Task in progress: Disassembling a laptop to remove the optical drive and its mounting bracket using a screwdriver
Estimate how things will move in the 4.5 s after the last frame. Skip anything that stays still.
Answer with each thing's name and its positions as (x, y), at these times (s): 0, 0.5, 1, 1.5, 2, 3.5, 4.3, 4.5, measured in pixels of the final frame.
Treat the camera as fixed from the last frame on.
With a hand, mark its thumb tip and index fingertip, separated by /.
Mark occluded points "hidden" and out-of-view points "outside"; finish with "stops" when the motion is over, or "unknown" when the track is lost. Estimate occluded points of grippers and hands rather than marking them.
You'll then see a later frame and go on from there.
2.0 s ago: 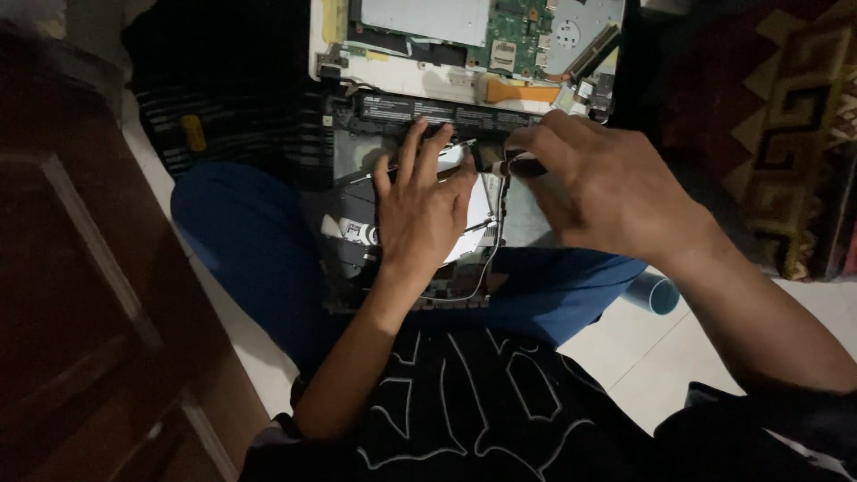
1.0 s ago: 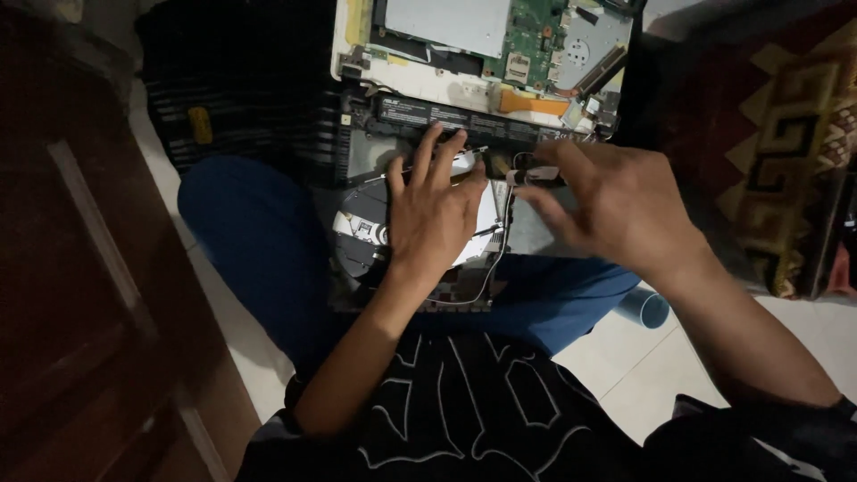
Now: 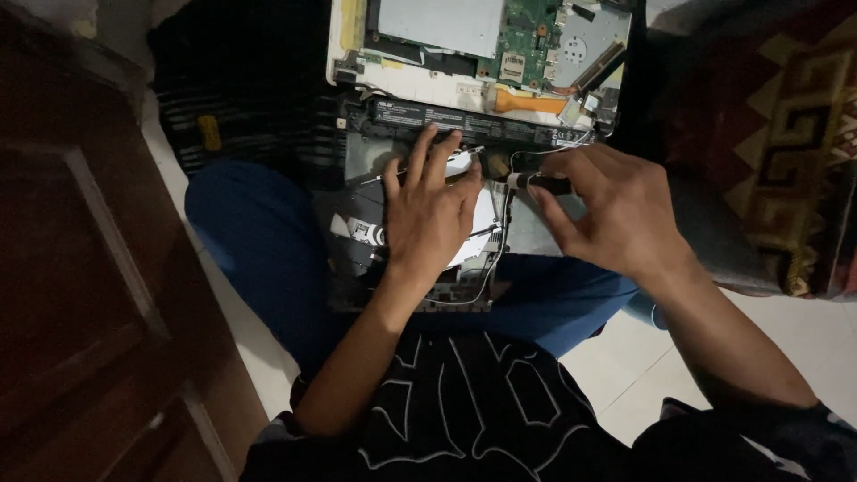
black and white screwdriver: (538, 183) (590, 189) (584, 218) (588, 216) (602, 235) (594, 245) stops
left hand: (473, 187)/(474, 181) (480, 189)/(476, 173) (536, 204)/(529, 187) (542, 228)/(527, 178) (535, 212)/(529, 171) (539, 200)/(526, 170) (533, 199)/(520, 184) (536, 199)/(524, 184)
right hand: (540, 188)/(552, 172) (599, 194)/(615, 181) (583, 219)/(600, 213) (588, 219)/(604, 212) (606, 236)/(622, 235) (597, 246)/(614, 243) stops

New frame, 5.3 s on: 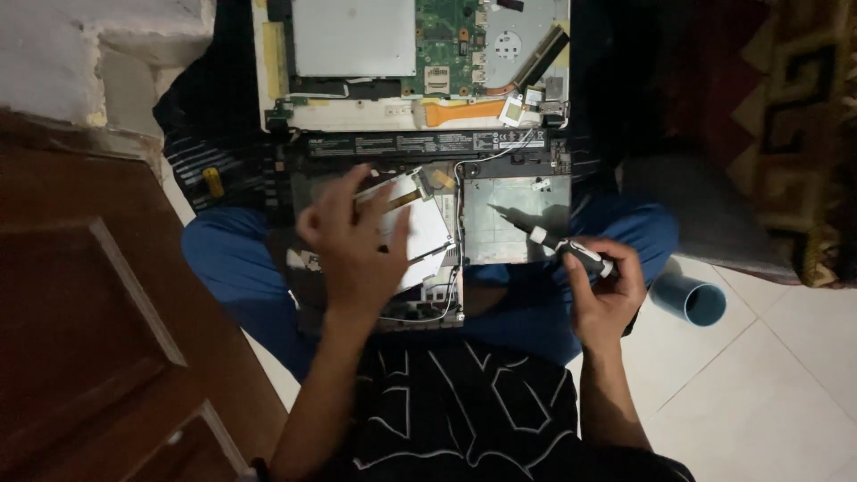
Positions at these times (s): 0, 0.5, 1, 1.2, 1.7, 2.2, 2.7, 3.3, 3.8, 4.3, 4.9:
black and white screwdriver: (561, 246) (461, 146) (375, 125) (357, 112) (351, 114) (344, 116) (360, 113) stops
black and silver optical drive: (378, 241) (370, 238) (361, 240) (364, 240) (365, 240) (366, 241) (366, 248) (392, 255) (402, 269) (409, 256) (414, 254)
left hand: (408, 202)/(396, 186) (342, 233)/(322, 217) (333, 249)/(296, 220) (298, 259)/(264, 234) (305, 261)/(287, 243) (303, 259)/(290, 247) (299, 257)/(291, 250) (306, 259)/(295, 246) (333, 259)/(331, 238) (319, 259)/(317, 239) (288, 259)/(282, 245)
right hand: (562, 254)/(583, 247) (464, 163)/(490, 150) (390, 141)/(403, 132) (378, 125)/(394, 121) (374, 127)/(373, 113) (378, 125)/(380, 118) (445, 206)/(461, 163) (492, 227)/(479, 217) (486, 242)/(465, 224) (525, 227)/(508, 212) (561, 209)/(541, 203)

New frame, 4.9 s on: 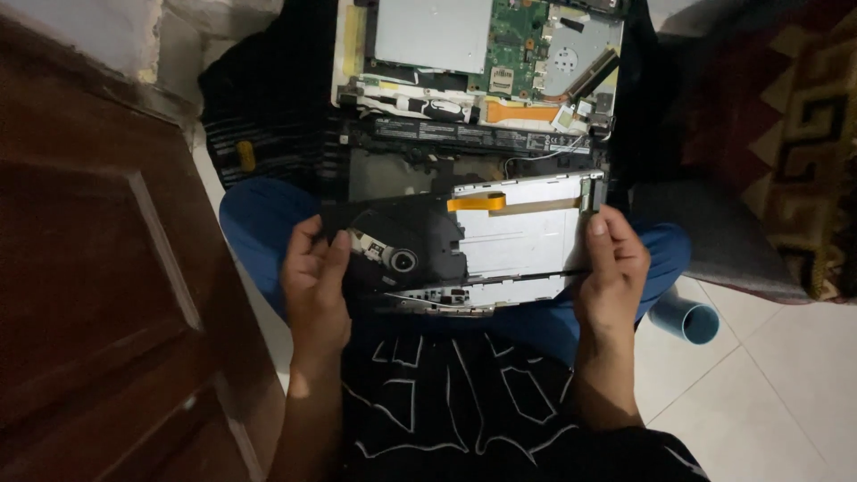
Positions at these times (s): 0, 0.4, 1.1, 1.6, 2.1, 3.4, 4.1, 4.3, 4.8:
black and silver optical drive: (462, 244) (461, 245) (477, 181) (386, 204) (404, 216) (414, 244) (398, 235) (409, 224) (408, 224)
left hand: (342, 234)/(334, 221) (350, 232)/(343, 216) (445, 260)/(381, 194) (382, 248)/(350, 190) (395, 232)/(386, 200) (425, 218)/(430, 202) (405, 206)/(408, 188) (417, 195)/(419, 176) (415, 196)/(422, 175)
right hand: (601, 218)/(580, 211) (590, 221)/(571, 213) (576, 265)/(596, 238) (465, 306)/(449, 306) (466, 313)/(472, 286) (499, 264)/(512, 258) (482, 263)/(494, 263) (495, 250)/(509, 245) (514, 248)/(508, 250)

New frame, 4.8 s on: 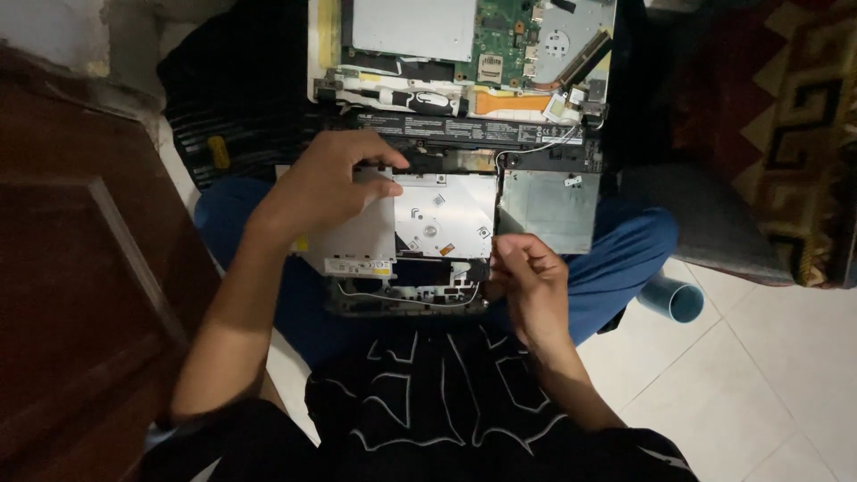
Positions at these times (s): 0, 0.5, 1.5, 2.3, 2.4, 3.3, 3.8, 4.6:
left hand: (396, 192)/(403, 170) (393, 188)/(404, 167) (387, 189)/(396, 169) (381, 184)/(386, 165) (381, 181)/(385, 164) (387, 183)/(391, 167) (449, 289)/(427, 152) (446, 267)/(434, 159)
right hand: (502, 241)/(496, 243) (504, 238)/(493, 253) (505, 243)/(501, 262) (474, 259)/(485, 241) (473, 260)/(489, 237) (477, 258)/(496, 235) (492, 241)/(487, 237) (490, 246)/(484, 261)

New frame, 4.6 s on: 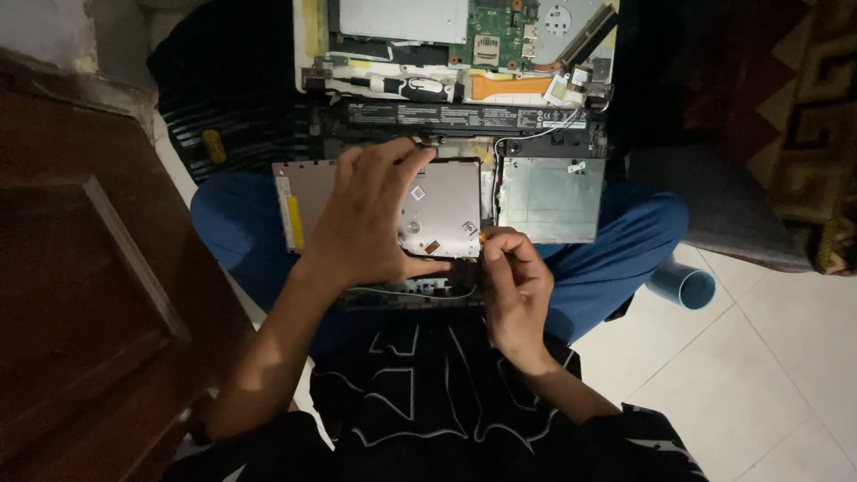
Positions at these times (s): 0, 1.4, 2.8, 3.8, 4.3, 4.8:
left hand: (445, 264)/(430, 152) (443, 262)/(435, 153) (448, 244)/(438, 151) stops
right hand: (490, 243)/(483, 259) (474, 249)/(478, 230) (490, 235)/(485, 217) (473, 240)/(469, 225) (468, 232)/(470, 227) (478, 234)/(476, 227)

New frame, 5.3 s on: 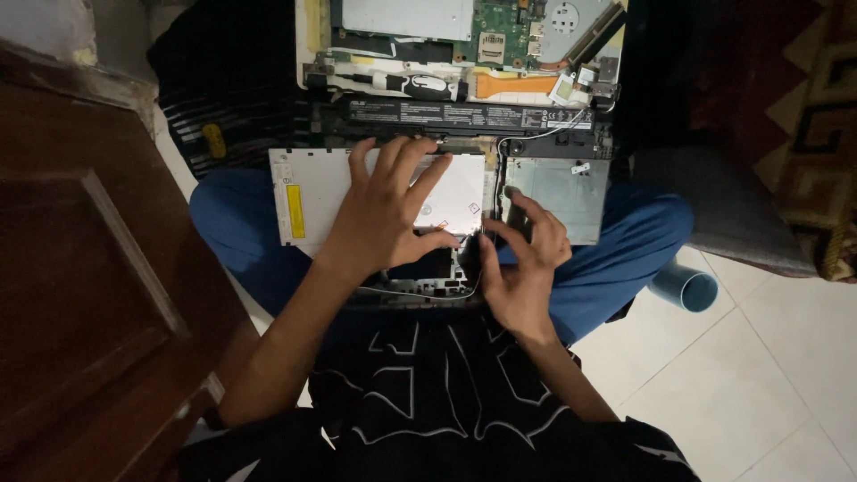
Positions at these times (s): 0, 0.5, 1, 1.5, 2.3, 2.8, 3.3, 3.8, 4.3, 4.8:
right hand: (478, 233)/(478, 221) (479, 229)/(480, 217) (477, 231)/(475, 220) (481, 229)/(487, 215) (472, 232)/(475, 215) (471, 230)/(479, 214) (467, 230)/(476, 211) (463, 242)/(475, 211) (461, 250)/(478, 204) (473, 243)/(479, 201)

